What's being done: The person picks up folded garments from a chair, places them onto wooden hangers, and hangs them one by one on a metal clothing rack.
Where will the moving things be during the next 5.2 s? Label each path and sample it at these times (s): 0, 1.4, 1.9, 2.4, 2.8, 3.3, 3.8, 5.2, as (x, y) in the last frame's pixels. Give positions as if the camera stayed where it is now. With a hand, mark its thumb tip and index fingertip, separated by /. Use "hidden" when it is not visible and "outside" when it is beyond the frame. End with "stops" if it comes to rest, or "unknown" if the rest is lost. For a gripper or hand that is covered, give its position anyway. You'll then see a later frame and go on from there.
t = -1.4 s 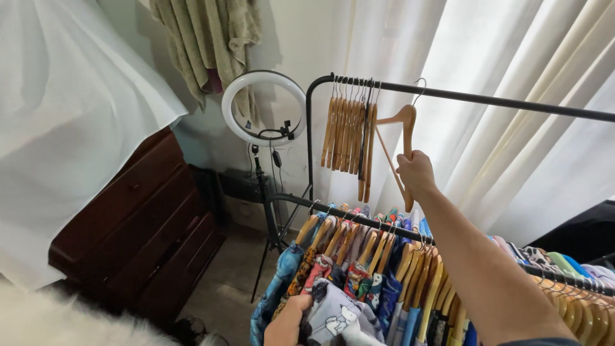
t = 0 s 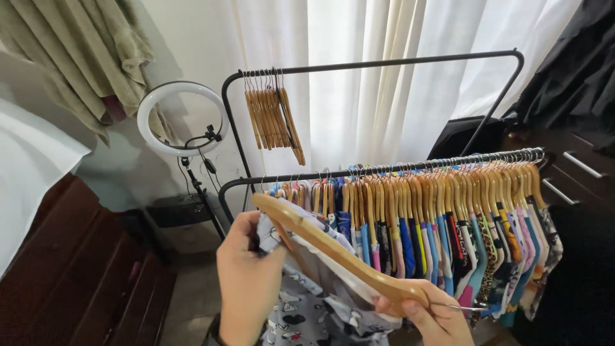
wooden hanger: (370, 274) hidden (357, 267) (406, 236) (456, 205) (354, 217) (345, 206) (382, 166)
grey Snoopy and hearts print top: (307, 293) (407, 243) (359, 259) (415, 264) (432, 281) (368, 276) (382, 272) (390, 256)
left hand: (284, 244)/(273, 219) (371, 242)/(371, 208) (327, 244)/(338, 214) (405, 245)/(392, 209) (377, 286)/(348, 268) (291, 289)/(271, 272) (280, 284)/(261, 264) (358, 203)/(339, 197)

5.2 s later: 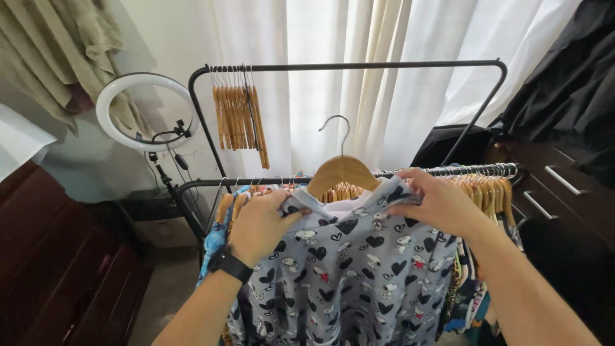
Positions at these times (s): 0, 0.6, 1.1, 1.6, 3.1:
wooden hanger: (343, 173) (330, 209) (191, 310) (138, 281) (199, 212)
grey Snoopy and hearts print top: (341, 269) (332, 281) (188, 327) (173, 292) (184, 283)
left hand: (310, 212)/(294, 202) (292, 252)/(278, 240) (140, 309)/(133, 286) (155, 307)/(152, 290) (201, 220)/(200, 230)
right hand: (393, 208)/(396, 176) (390, 251)/(389, 235) unknown

